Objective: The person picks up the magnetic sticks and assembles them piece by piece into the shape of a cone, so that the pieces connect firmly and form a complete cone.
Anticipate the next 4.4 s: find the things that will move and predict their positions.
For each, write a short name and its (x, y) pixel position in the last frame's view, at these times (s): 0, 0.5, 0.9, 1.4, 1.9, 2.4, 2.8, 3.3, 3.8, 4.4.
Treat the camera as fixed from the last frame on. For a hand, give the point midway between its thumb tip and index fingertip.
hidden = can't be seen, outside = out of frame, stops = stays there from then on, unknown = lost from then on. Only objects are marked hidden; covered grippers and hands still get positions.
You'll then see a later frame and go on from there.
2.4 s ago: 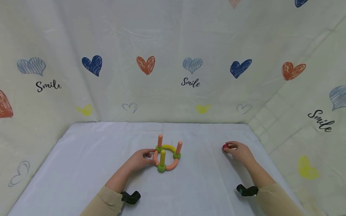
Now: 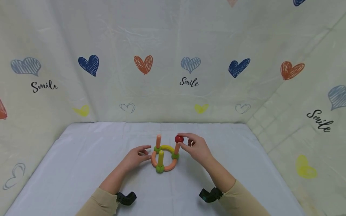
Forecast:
red magnetic ball: (179, 139) (179, 139) (179, 139) (175, 139) (170, 138) (167, 138) stops
left hand: (156, 152) (157, 141) (163, 138) (167, 141) (170, 142) (168, 142) (165, 140) (164, 146) (165, 155) (168, 151)
right hand: (182, 140) (183, 139) (183, 140) (178, 139) (172, 139) (170, 139) stops

